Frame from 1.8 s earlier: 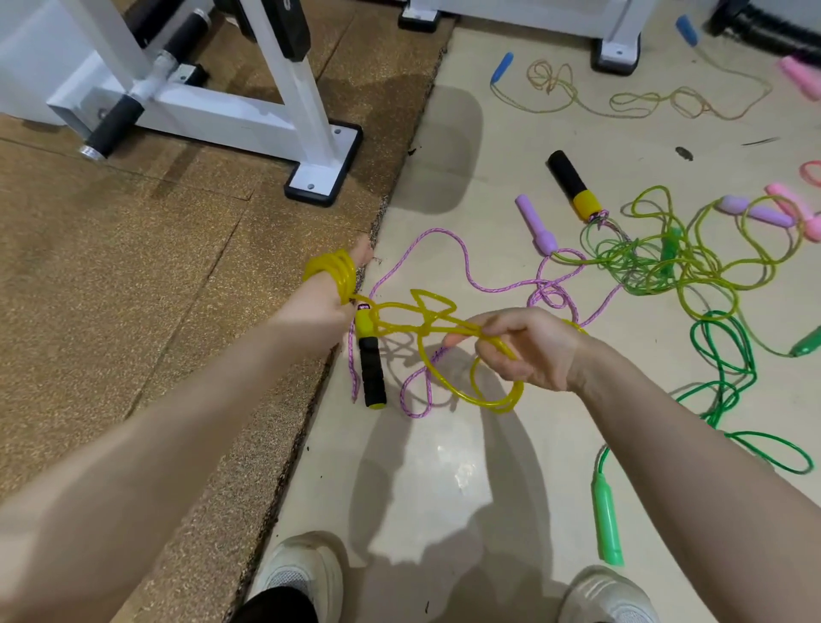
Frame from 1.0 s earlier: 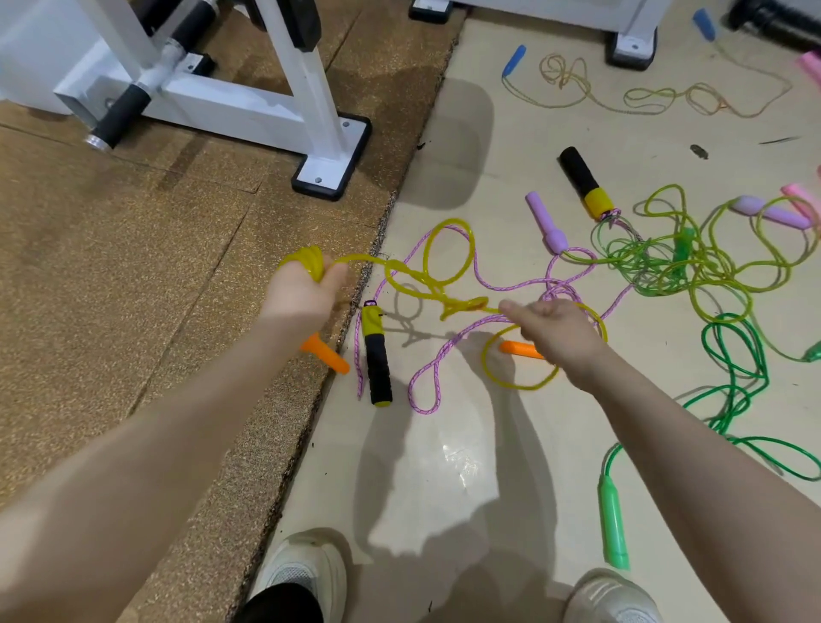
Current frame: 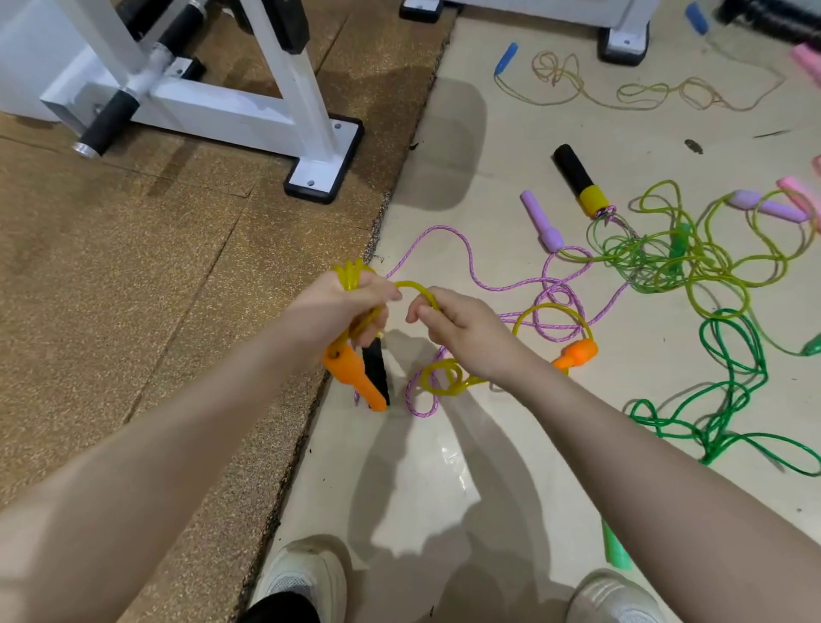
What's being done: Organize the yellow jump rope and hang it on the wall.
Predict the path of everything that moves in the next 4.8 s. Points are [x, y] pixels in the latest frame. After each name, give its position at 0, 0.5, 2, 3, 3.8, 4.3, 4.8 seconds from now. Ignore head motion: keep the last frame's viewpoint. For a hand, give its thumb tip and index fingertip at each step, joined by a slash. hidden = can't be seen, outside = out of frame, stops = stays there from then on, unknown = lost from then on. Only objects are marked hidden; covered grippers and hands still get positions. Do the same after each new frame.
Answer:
yellow jump rope with orange handles: [366, 308] [365, 316] [387, 370] [423, 323] [411, 335] [399, 319] [335, 294]
left hand: [404, 290]/[393, 313] [360, 265]/[390, 255] [412, 362]/[415, 398] [436, 265]/[493, 335] [434, 284]/[432, 359] [400, 281]/[425, 277] [342, 254]/[329, 232]
right hand: [420, 307]/[408, 318] [444, 348]/[463, 357] [549, 305]/[549, 311] [447, 274]/[466, 309] [436, 311]/[432, 348] [543, 272]/[521, 317] [432, 391]/[435, 403]

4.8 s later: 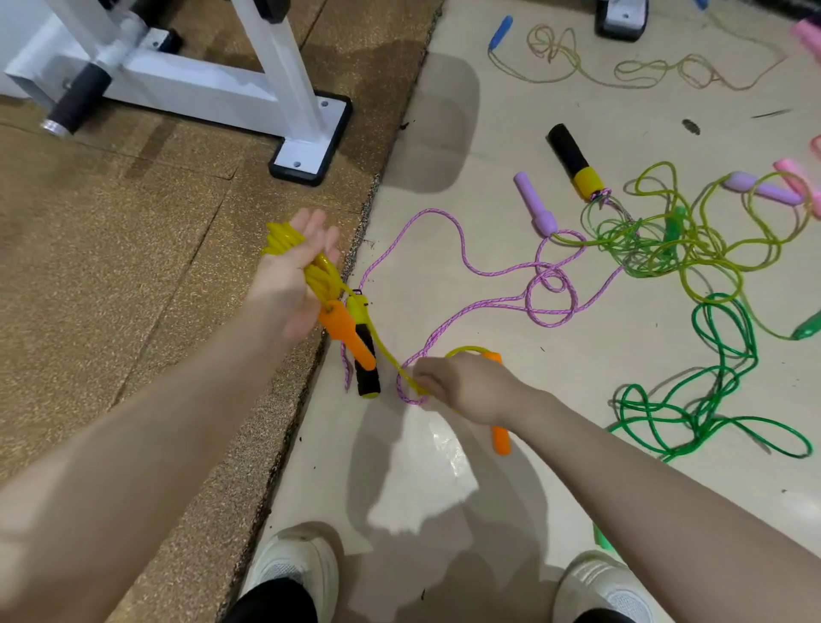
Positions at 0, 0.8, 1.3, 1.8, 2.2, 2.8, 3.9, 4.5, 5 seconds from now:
yellow jump rope with orange handles: [321, 280] [396, 291] [349, 270] [431, 322] [382, 277] [390, 321] [423, 306] [436, 309] [448, 318]
left hand: [328, 238]/[315, 215] [427, 270]/[477, 269] [384, 266]/[381, 236] [434, 246]/[514, 343] [416, 228]/[429, 222] [418, 260]/[427, 342] [398, 257]/[406, 292] [401, 270]/[409, 291] [450, 255]/[443, 288]
right hand: [422, 378]/[425, 390] [453, 278]/[457, 307] [396, 411]/[387, 387] [449, 223]/[469, 239] [408, 329]/[387, 316] [414, 314]/[429, 273] [435, 288]/[428, 296] [446, 283]/[445, 300] [441, 297]/[465, 309]

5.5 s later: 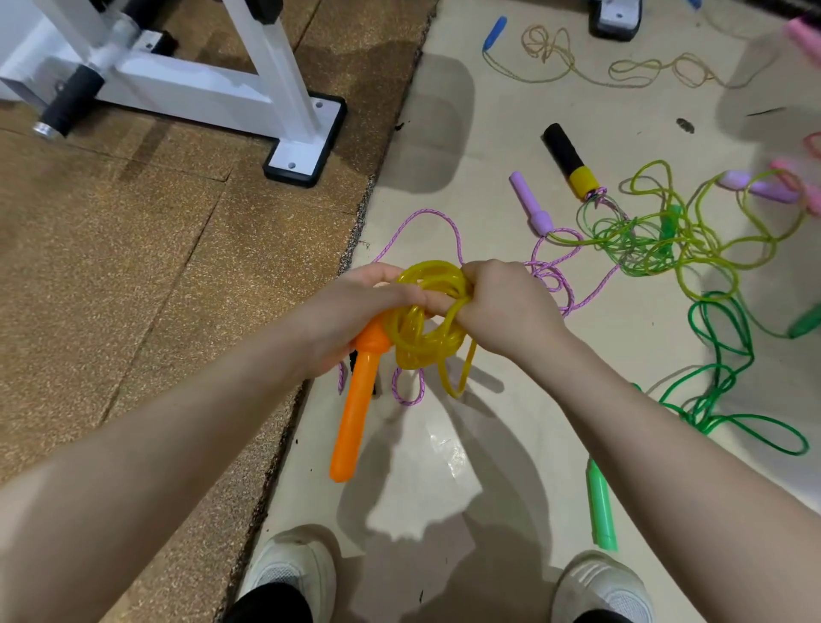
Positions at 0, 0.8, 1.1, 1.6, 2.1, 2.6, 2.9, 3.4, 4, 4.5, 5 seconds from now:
yellow jump rope with orange handles: [427, 321] [424, 342] [430, 340] [422, 338] [422, 324] [381, 301] [405, 308] [414, 312] [400, 301] [399, 310] [413, 323]
left hand: [439, 313]/[430, 292] [430, 349]/[432, 337] [468, 367]/[461, 352] [444, 375]/[452, 338] [424, 302]/[439, 318] [384, 289]/[384, 287] [413, 295]/[416, 293] [433, 303]/[427, 314] [372, 250]/[418, 285] [394, 273]/[409, 295] [424, 331]/[415, 320]
right hand: [407, 293]/[460, 308] [425, 317]/[423, 276] [452, 307]/[443, 270] [432, 339]/[409, 299] [431, 356]/[415, 265] [512, 325]/[494, 304] [436, 315]/[421, 274] [430, 307]/[415, 304] [412, 304]/[412, 320] [401, 343]/[385, 281] [528, 269]/[524, 264]

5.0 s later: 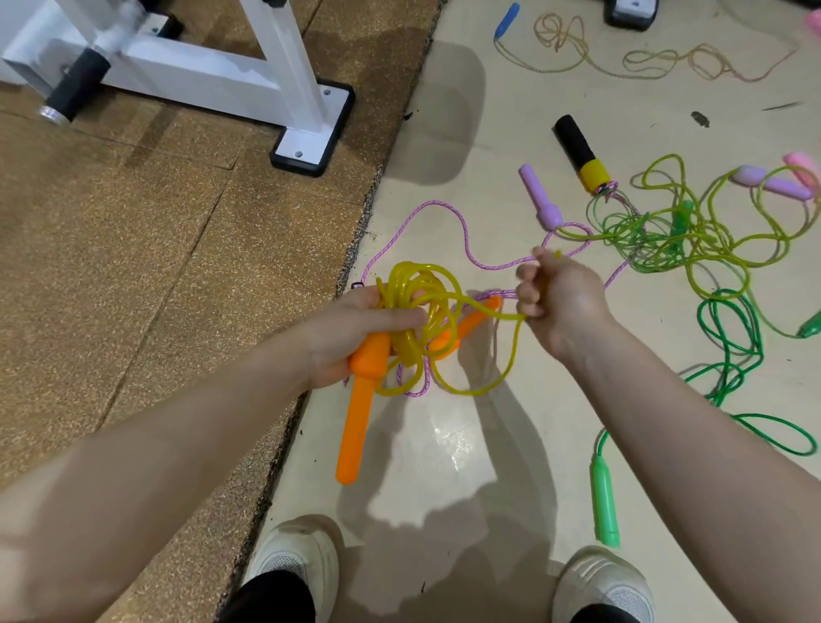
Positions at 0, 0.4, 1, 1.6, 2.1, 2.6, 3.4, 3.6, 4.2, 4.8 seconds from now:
yellow jump rope with orange handles: [421, 315] [416, 315] [429, 326] [325, 243] [402, 318] [336, 278] [424, 324] [412, 296] [433, 273] [394, 282]
left hand: [432, 324]/[423, 312] [433, 299]/[428, 307] [454, 352]/[448, 349] [332, 223]/[360, 218] [427, 316]/[417, 336] [338, 234]/[354, 247] [444, 319]/[403, 323] [413, 279]/[398, 296] [425, 267]/[422, 261] [382, 241]/[374, 260]
right hand: [539, 263]/[535, 258] [435, 284]/[441, 267] [449, 275]/[462, 263] [450, 382]/[445, 371] [407, 254]/[429, 258] [432, 412]/[400, 358] [431, 252]/[393, 283] [389, 304]/[392, 297] [442, 279]/[444, 274] [432, 354]/[427, 347]

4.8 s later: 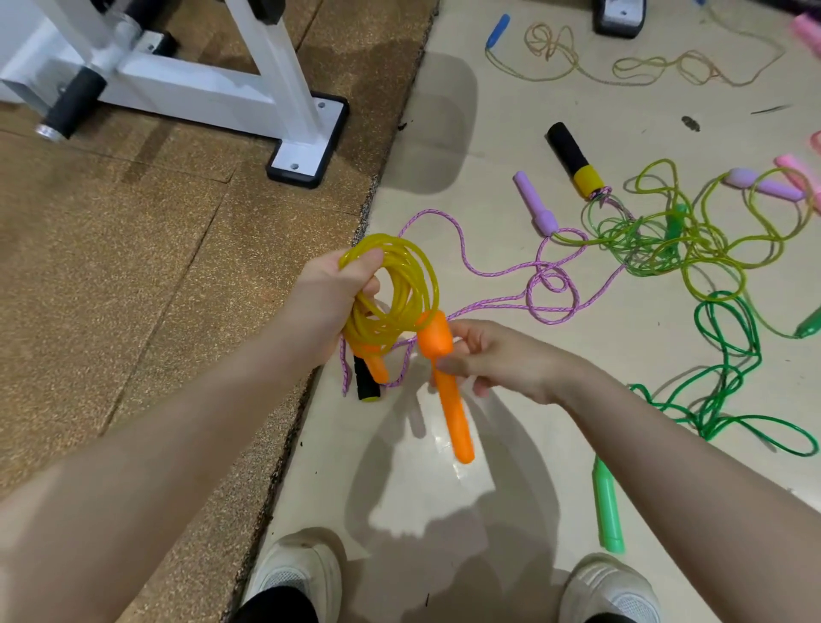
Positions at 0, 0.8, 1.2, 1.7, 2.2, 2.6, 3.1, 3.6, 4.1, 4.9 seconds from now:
yellow jump rope with orange handles: [391, 293] [380, 294] [401, 266] [526, 222] outside hidden hidden hidden hidden hidden
left hand: [379, 252]/[371, 271] [388, 246]/[390, 260] [403, 221]/[404, 239] [517, 173]/[533, 196] outside unknown
right hand: [430, 364]/[425, 357] [393, 295]/[416, 257] [399, 257]/[408, 205] [556, 179]/[522, 133] [808, 24]/outside unknown

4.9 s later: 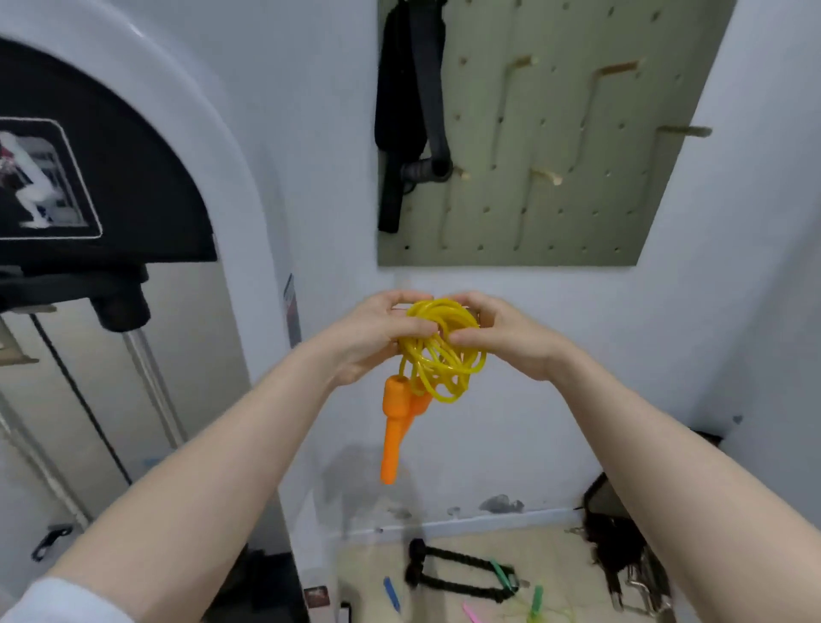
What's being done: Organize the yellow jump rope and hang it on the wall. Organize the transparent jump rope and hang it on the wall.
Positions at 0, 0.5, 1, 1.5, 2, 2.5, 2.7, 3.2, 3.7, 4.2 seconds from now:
yellow jump rope with orange handles: [436, 352] [486, 191] [468, 178] [460, 184] [458, 182] [459, 177] [460, 183] hidden hidden hidden
transparent jump rope with blue handles: [393, 595] [393, 595] [393, 595] [393, 595] [393, 595] [393, 595] [393, 595] [393, 595] [393, 595] outside
left hand: [436, 333]/[441, 305] [486, 189]/[471, 160] [450, 171]/[451, 170] [476, 166]/[459, 162] [446, 181]/[434, 171] [459, 178]/[442, 178] [458, 219]/[443, 201] [410, 471]/[409, 459] [381, 622]/[385, 622] outside
right hand: [444, 340]/[431, 309] [482, 174]/[485, 158] [466, 158]/[470, 144] [468, 159]/[462, 149] [465, 157]/[477, 145] [464, 184]/[477, 144] [476, 205]/[483, 176] [458, 457]/[447, 454] outside outside

